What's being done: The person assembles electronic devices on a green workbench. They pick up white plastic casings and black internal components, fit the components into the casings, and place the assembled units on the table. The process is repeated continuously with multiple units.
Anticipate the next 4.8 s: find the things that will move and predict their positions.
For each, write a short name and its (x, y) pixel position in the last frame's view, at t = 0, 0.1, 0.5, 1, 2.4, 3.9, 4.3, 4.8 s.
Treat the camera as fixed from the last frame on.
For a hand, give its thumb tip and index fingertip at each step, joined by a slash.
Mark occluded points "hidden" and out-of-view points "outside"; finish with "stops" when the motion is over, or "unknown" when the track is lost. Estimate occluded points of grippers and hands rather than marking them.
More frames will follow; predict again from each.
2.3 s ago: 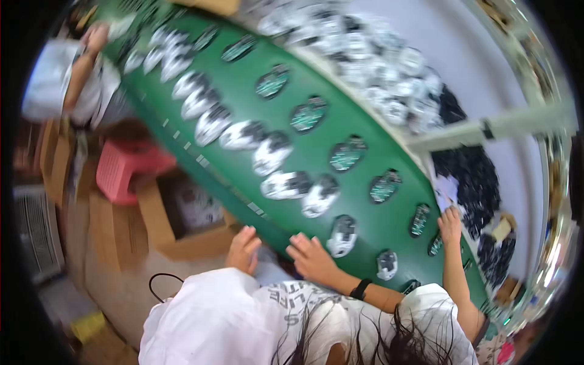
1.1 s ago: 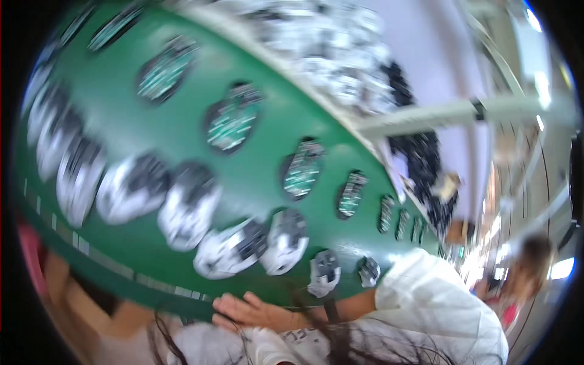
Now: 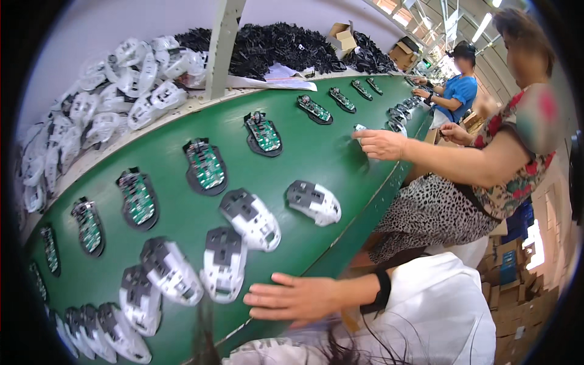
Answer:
white mouse shell with dark top: (250, 219) (250, 219) (250, 219) (250, 219) (284, 209) hidden hidden hidden
white mouse shell with dark top: (224, 264) (224, 264) (224, 264) (224, 264) (144, 255) (79, 111) hidden hidden
white mouse shell with dark top: (172, 269) (172, 269) (172, 269) (172, 269) (172, 269) (150, 301) (188, 263) (72, 133)
white mouse shell with dark top: (140, 299) (140, 299) (140, 299) (140, 299) (140, 299) (140, 299) (159, 287) (44, 114)
left hand: (245, 333)/(226, 321) (244, 334)/(227, 320) (239, 340)/(226, 324) (243, 353)/(236, 332) (160, 287)/(120, 216) (101, 176)/(96, 155) (179, 317)/(152, 276) unknown
right hand: (290, 326)/(253, 312) (288, 322)/(252, 303) (282, 312)/(253, 292) (279, 319)/(259, 291) (271, 209)/(253, 173) (181, 315)/(129, 282) (202, 291)/(174, 255) (79, 145)/(65, 118)

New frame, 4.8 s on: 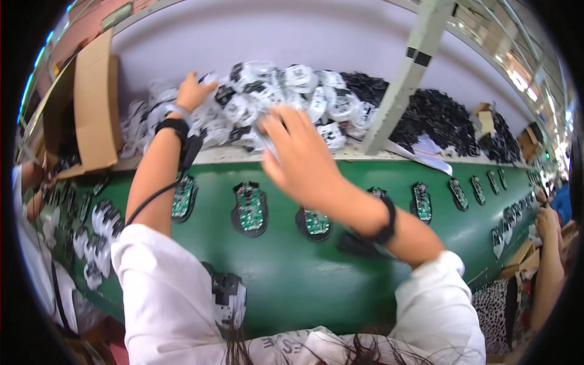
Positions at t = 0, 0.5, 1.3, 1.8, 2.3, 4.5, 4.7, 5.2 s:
white mouse shell with dark top: (228, 299) (228, 299) (263, 280) (251, 267) (267, 269) (303, 267) stops
few small black plastic clips: hidden hidden (424, 144) (338, 252) (338, 258) hidden hidden hidden
left hand: (215, 84)/(192, 72) (224, 326)/(219, 284) (268, 304)/(254, 259) (258, 291)/(236, 245) (285, 294)/(261, 249) (291, 260)/(285, 249) (433, 178)/(421, 165) (441, 127)/(423, 130)
right hand: (272, 152)/(267, 123) (412, 129)/(414, 137) (422, 140)/(421, 142) (362, 241)/(362, 235) (337, 266)/(342, 252) (446, 136)/(462, 141) (452, 136)/(463, 140) (452, 131)/(449, 130)

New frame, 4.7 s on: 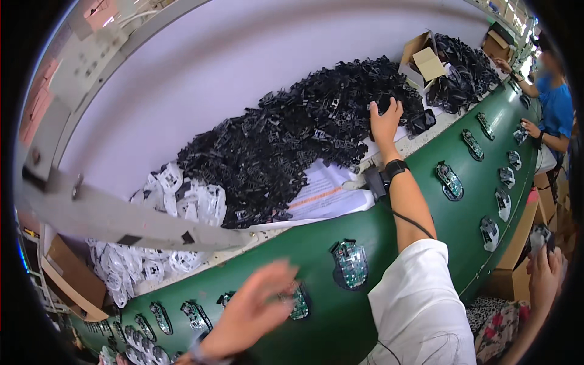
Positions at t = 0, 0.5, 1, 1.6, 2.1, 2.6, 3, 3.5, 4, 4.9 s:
white mouse shell with dark top: (232, 362) (232, 362) (232, 362) (232, 362) (232, 362) (232, 362) (232, 362) (232, 362) (251, 356) outside
large bunch of black plastic clips: hidden (355, 120) (356, 120) (381, 135) (197, 296) (113, 289) (111, 258) (119, 255) (107, 271) (107, 271)
left hand: (287, 304)/(283, 267) (343, 114)/(325, 125) (337, 102)/(342, 108) (350, 128)/(363, 127) (174, 312)/(189, 300) (108, 296)/(112, 288) (107, 263)/(115, 256) (104, 251)/(114, 249) (123, 338)/(119, 323) outside/(164, 346)
right hand: (373, 103)/(394, 98) (368, 100)/(365, 97) (369, 103)/(363, 101) (410, 132)/(399, 122) (218, 304)/(218, 284) (111, 283)/(110, 279) (106, 254)/(108, 252) (118, 275)/(118, 270) outside/(252, 355) outside/(164, 349)

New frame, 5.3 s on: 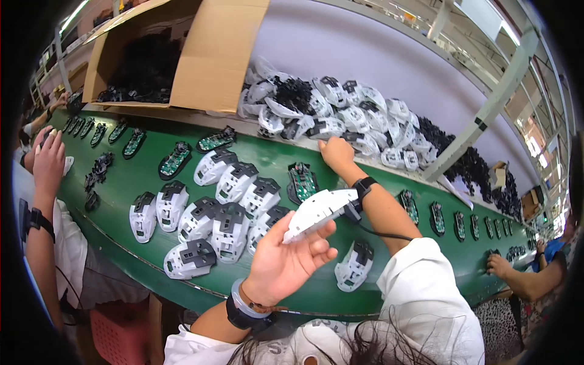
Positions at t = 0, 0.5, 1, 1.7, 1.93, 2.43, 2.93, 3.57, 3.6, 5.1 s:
white mouse shell with dark top: (354, 265) (354, 265) (354, 265) (354, 265) (354, 265) (354, 265) (354, 265) hidden hidden (338, 255)
white mouse shell with dark top: (319, 213) (307, 205) (352, 219) (338, 224) (330, 228) (321, 227) (386, 243) (413, 247) stops
small black plastic clip: (322, 143) (371, 194) (355, 218) (344, 222) (333, 227) hidden hidden hidden hidden hidden
left hand: (286, 215)/(323, 206) (288, 212)/(315, 202) (332, 200)/(356, 207) (344, 233)/(343, 205) (334, 236)/(337, 211) (334, 232)/(333, 216) (383, 249)/(399, 231) (391, 227)/(392, 217) (389, 225)/(390, 216) (323, 263)/(334, 241)
right hand: (323, 144)/(330, 147) (371, 200)/(380, 194) (362, 233)/(363, 223) (357, 235)/(356, 212) (350, 239)/(345, 217) (341, 247)/(333, 234) (410, 216)/(390, 213) (358, 285)/(352, 273) (355, 287)/(348, 276) (304, 98)/(310, 92)

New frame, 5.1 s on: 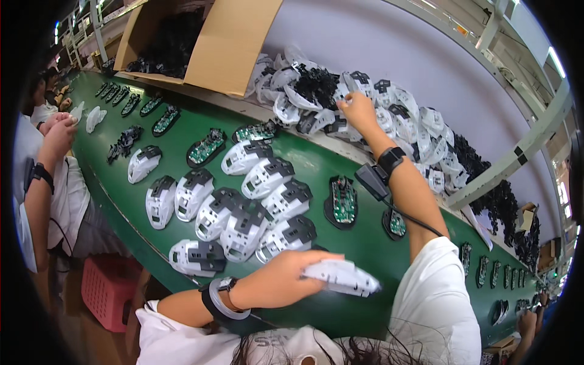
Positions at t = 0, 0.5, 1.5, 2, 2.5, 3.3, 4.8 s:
white mouse shell with dark top: (342, 276) (300, 218) (295, 230) (303, 258) (393, 306) stops
white mouse shell with dark top: (304, 276) (304, 276) (304, 276) (304, 276) (313, 268) (293, 238) (287, 239)
small black plastic clip: hidden (371, 100) (292, 228) hidden hidden hidden hidden
left hand: (324, 282)/(342, 261) (281, 221)/(296, 195) (295, 236)/(302, 204) (297, 270)/(315, 249) (301, 306)/(326, 271) (275, 224)/(303, 214) (264, 217)/(288, 213)
right hand: (341, 101)/(348, 95) (371, 106)/(374, 103) (322, 253)/(312, 238) (377, 260)/(381, 231) (386, 217)/(391, 199) (328, 90)/(329, 82) (328, 186)/(328, 177)

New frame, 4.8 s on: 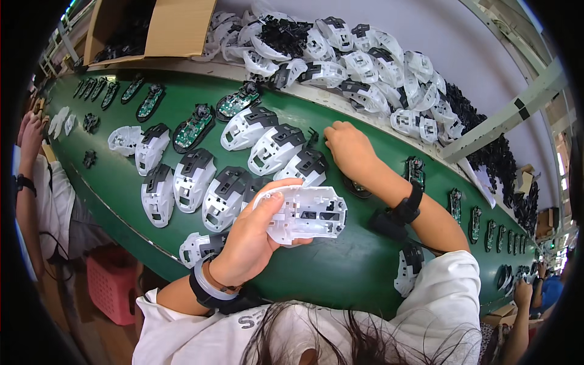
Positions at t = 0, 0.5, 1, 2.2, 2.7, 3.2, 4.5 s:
white mouse shell with dark top: (304, 214) (274, 191) (280, 194) (268, 203) (256, 206) (332, 268) (388, 286)
white mouse shell with dark top: (248, 128) (248, 128) (248, 128) (248, 128) (248, 128) (248, 128) (343, 131)
white mouse shell with dark top: (276, 149) (276, 149) (276, 149) (276, 149) (276, 149) (276, 149) (429, 65)
small black plastic clip: (313, 136) (333, 151) (286, 198) (275, 206) hidden hidden hidden
left hand: (278, 193)/(300, 184) (246, 181)/(265, 161) (284, 212)/(282, 165) (263, 219)/(269, 172) (266, 217)/(269, 181) (314, 285)/(356, 249) (336, 143)/(361, 118)
right hand: (333, 148)/(332, 139) (342, 148)/(343, 139) (309, 209)/(297, 191) (296, 221)/(285, 205) (272, 244)/(254, 224) (354, 246)/(353, 212) (426, 62)/(448, 55)

